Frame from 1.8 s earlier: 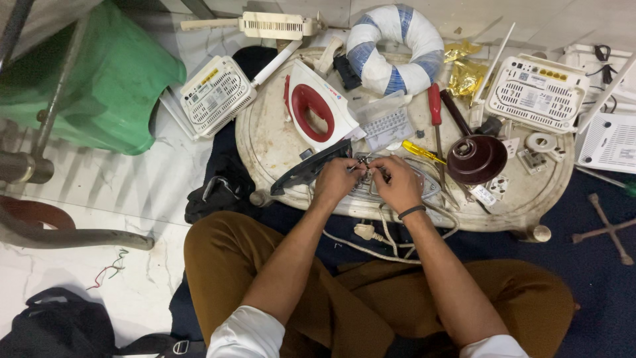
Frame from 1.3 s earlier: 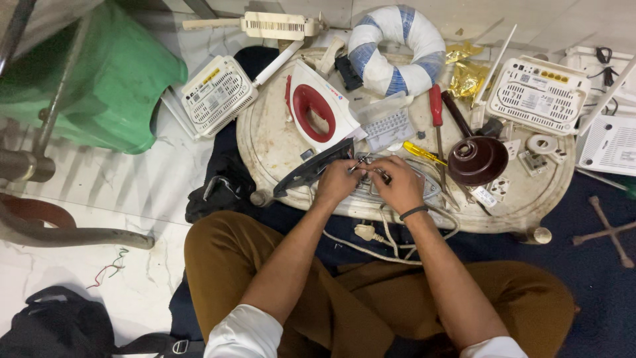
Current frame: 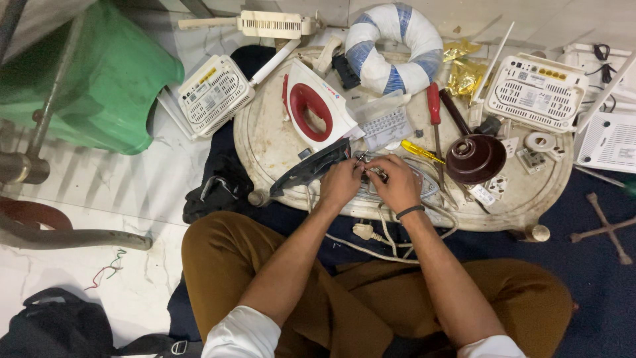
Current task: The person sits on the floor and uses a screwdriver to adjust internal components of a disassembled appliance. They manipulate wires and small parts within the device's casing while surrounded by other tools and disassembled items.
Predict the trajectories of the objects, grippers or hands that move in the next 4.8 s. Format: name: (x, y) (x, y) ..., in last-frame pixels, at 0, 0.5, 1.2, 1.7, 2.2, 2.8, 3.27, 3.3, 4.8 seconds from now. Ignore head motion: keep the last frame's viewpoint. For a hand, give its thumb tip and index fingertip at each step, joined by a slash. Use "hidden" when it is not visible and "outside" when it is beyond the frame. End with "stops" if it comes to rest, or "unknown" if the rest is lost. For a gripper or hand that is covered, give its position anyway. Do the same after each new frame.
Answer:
green-handled screwdriver: (380, 173) (379, 173) (380, 172) (380, 171) (380, 171) (381, 170) (381, 170) (381, 170) (366, 161)

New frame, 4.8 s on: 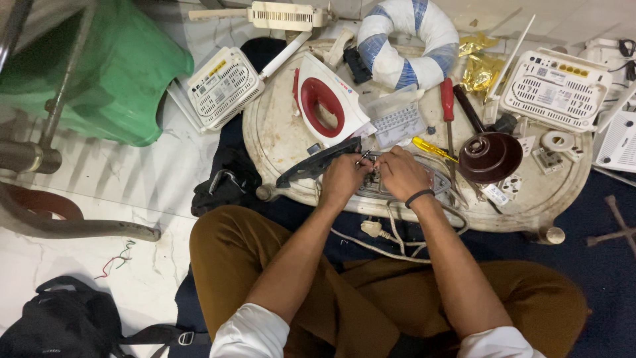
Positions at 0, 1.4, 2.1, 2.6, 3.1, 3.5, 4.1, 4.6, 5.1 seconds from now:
green-handled screwdriver: (375, 159) (377, 161) (388, 167) (389, 167) (371, 166) (416, 144) (409, 148) stops
left hand: (370, 169)/(368, 168) (370, 170)/(370, 168) (372, 167)/(370, 166) (373, 172)/(371, 165) (365, 143)/(376, 147) (362, 166)/(365, 161) (372, 167)/(376, 169) (370, 164)/(373, 172) (370, 166)/(369, 175)
right hand: (383, 164)/(381, 166) (387, 163)/(377, 166) (378, 172)/(380, 165) (376, 167)/(382, 158) (365, 182)/(372, 171) (409, 155)/(404, 161) (405, 159)/(399, 167) stops

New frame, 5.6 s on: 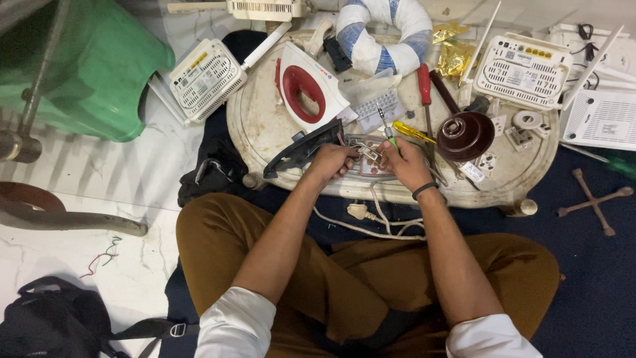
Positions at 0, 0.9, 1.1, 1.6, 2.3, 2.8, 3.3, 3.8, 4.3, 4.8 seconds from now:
green-handled screwdriver: (390, 133) (388, 132) (388, 132) (378, 145) (366, 147) stops
left hand: (355, 151)/(357, 158) (347, 146)/(345, 145) (347, 151)/(348, 145) (347, 155)/(351, 150) (352, 150)/(354, 146) (351, 146)/(348, 145) (350, 151)/(349, 149) (345, 150)/(349, 148) (347, 152)/(351, 150) (345, 148)/(354, 144)
right hand: (386, 143)/(380, 152) (385, 143)/(380, 152) (385, 143)/(379, 152) (369, 151)/(373, 149) (365, 154)/(369, 144) stops

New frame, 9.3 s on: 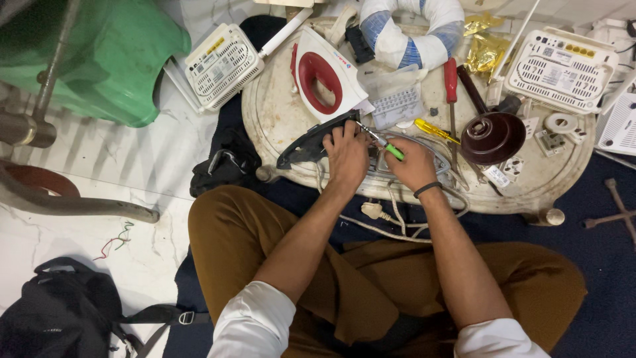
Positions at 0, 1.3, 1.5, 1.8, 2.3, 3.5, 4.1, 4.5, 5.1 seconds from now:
green-handled screwdriver: (386, 144) (385, 144) (385, 144) (385, 144) (386, 144) (384, 147) (383, 147) (385, 146) (408, 135)
right hand: (387, 154)/(383, 142) (386, 153)/(384, 140) (386, 153)/(383, 143) (386, 153)/(382, 140) (386, 154)/(382, 142) (387, 156)/(385, 145) (388, 156)/(387, 150) (387, 156)/(388, 149) (411, 144)/(412, 130)

